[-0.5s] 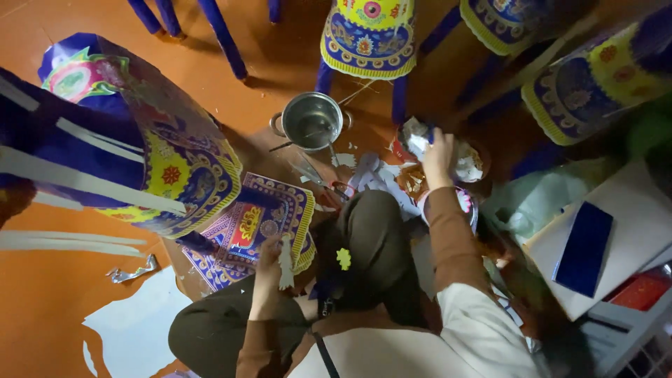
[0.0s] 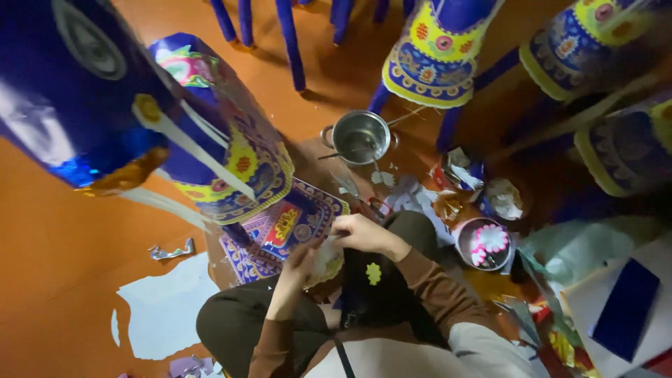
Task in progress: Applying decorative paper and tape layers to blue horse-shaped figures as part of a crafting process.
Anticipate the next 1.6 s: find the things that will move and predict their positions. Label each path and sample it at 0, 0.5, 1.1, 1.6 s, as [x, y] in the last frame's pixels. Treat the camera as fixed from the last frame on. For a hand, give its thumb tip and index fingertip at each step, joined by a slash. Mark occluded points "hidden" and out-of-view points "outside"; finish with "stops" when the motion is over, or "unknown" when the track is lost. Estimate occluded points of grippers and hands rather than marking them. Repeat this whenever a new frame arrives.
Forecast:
white paper cutout: [327, 257] [311, 266] stops
left hand: [315, 255]/[320, 242] [313, 256]/[309, 252] [308, 257]/[307, 256] [307, 263]/[306, 260]
right hand: [330, 247]/[334, 241] [380, 165]/[379, 161] [392, 168]/[387, 162] [342, 174]/[341, 150]

